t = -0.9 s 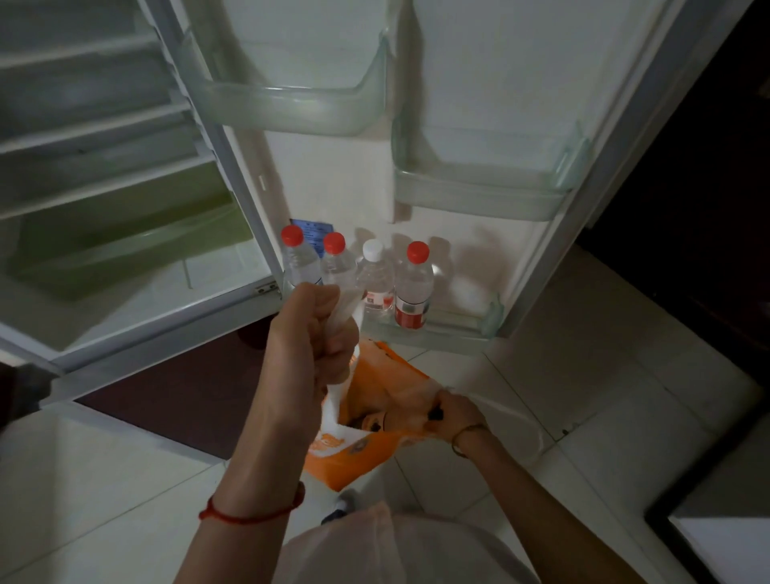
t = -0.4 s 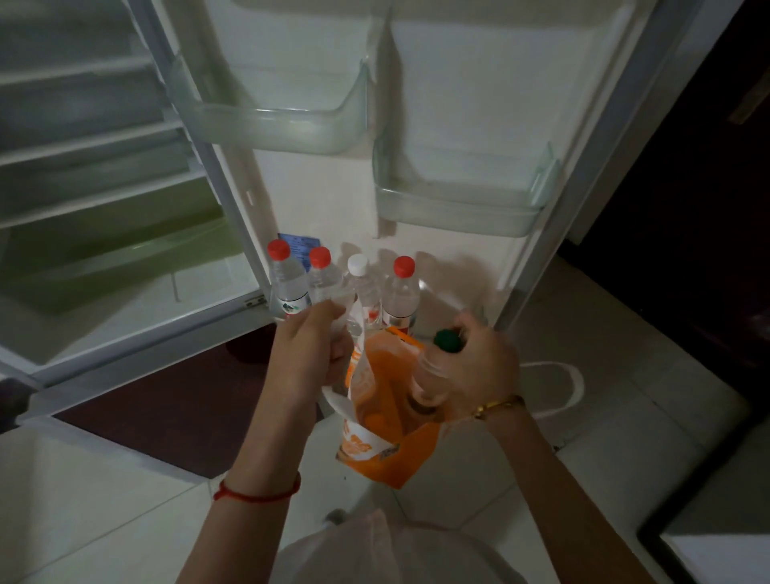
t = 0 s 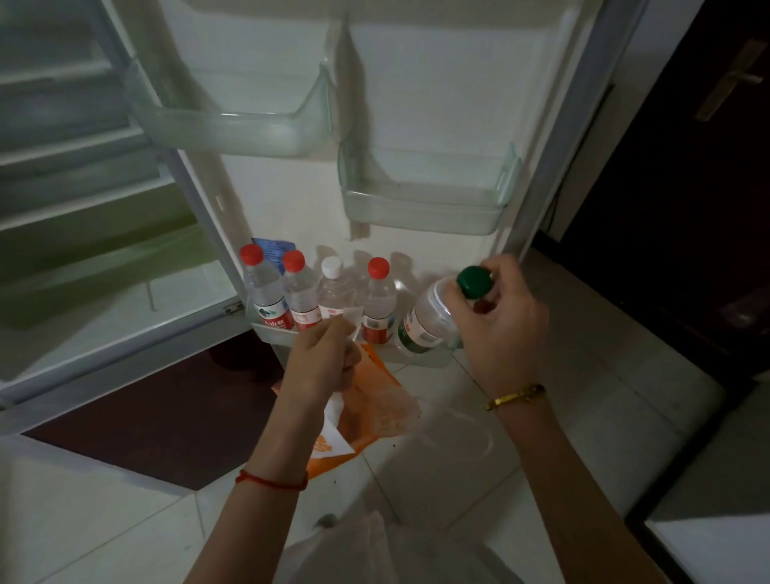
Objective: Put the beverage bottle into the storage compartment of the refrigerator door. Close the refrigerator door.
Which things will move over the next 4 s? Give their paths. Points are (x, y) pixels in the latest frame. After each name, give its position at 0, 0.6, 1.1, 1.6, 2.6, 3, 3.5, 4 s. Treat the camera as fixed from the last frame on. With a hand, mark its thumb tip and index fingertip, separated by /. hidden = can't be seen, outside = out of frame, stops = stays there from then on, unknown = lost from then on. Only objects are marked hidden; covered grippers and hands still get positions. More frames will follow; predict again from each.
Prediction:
clear bottle with green cap: (438, 313) (421, 308) (412, 317) (420, 313) stops
orange and white bag: (359, 412) (369, 416) (360, 425) (329, 444) (229, 481) (168, 515) (188, 541) (188, 541)
left hand: (351, 321)/(341, 338) (338, 331)/(340, 350) (330, 342)/(336, 364) (281, 368)/(298, 388) (76, 443)/(76, 471) outside outside (90, 252)/(101, 227)
right hand: (448, 283)/(473, 285) (420, 282)/(439, 279) (411, 290)/(424, 281) (360, 316)/(368, 315) (133, 348)/(139, 352) (57, 358)/(63, 360) (85, 302)/(99, 290) (231, 253)/(240, 236)

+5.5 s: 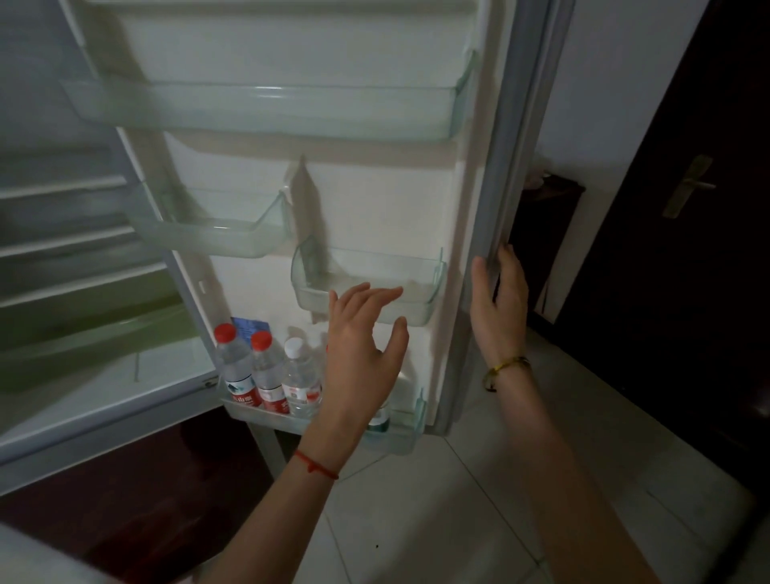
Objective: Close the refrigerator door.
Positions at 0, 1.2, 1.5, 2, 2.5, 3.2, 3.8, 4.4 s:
refrigerator door: (322, 199) (294, 260) (285, 291) (120, 308) (33, 266) outside (38, 210) (81, 206)
left hand: (401, 319)/(401, 292) outside/(2, 487) outside unknown
right hand: (481, 260)/(502, 242) (393, 459)/(406, 450) outside outside outside outside outside outside

